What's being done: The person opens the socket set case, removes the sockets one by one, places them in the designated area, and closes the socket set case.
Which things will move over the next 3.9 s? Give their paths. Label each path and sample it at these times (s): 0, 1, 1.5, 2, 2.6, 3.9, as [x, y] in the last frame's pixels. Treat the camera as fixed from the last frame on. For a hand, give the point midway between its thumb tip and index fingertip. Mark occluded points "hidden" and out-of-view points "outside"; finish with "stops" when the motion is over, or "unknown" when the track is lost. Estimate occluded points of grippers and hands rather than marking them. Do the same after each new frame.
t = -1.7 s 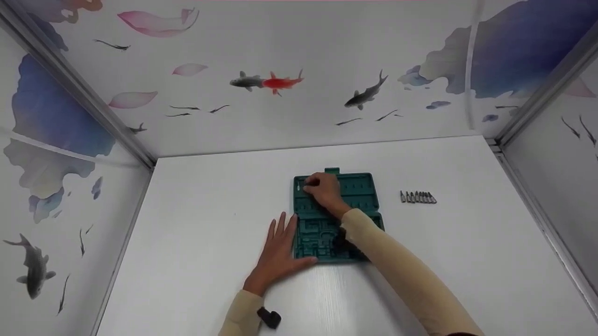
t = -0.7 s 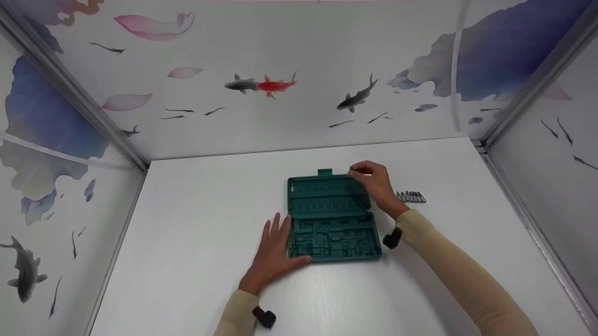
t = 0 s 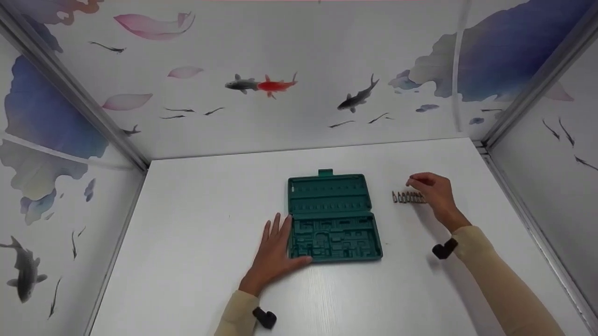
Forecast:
small silver bit socket: [407, 183] [426, 196] stops
right hand: [412, 180] [428, 194] [429, 192] [395, 192] [351, 192] [301, 189]

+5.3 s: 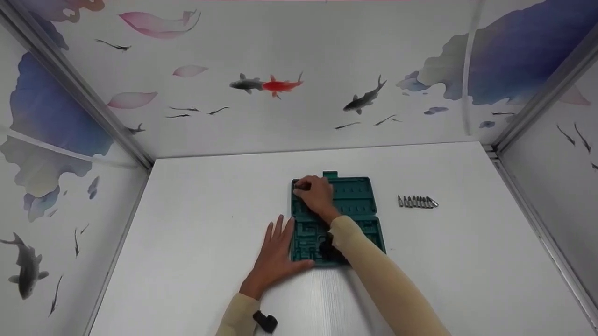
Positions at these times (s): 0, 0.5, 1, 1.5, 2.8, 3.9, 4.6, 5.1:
small silver bit socket: [296, 188] [306, 175] [353, 175] [387, 183] [437, 196] stops
right hand: [300, 189] [309, 179] [354, 178] [389, 186] [438, 198] [438, 199] [417, 192] [384, 191]

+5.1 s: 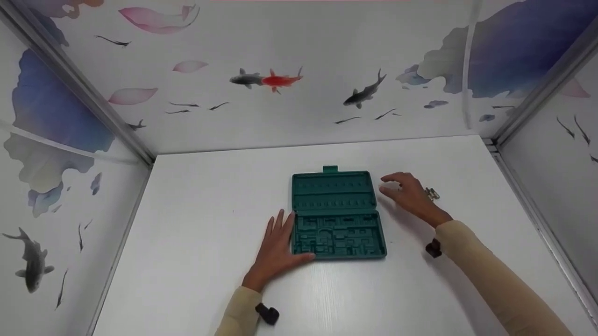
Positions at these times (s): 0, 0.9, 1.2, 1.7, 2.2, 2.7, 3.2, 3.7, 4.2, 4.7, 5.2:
green plastic socket set case: [337, 214] [337, 214] [337, 212] [336, 207] [337, 209] [338, 217] [338, 224] [338, 226] [338, 222] stops
right hand: [384, 185] [372, 176] [373, 173] [377, 163] [384, 170] [388, 190] [388, 209] [387, 218] [386, 224] [383, 229] [374, 227]

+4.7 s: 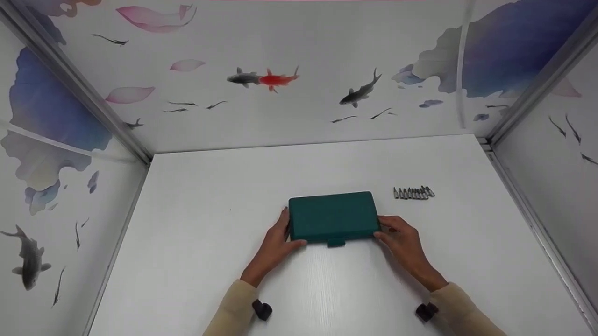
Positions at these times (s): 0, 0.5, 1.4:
right hand: [378, 227] [369, 224] [342, 232]

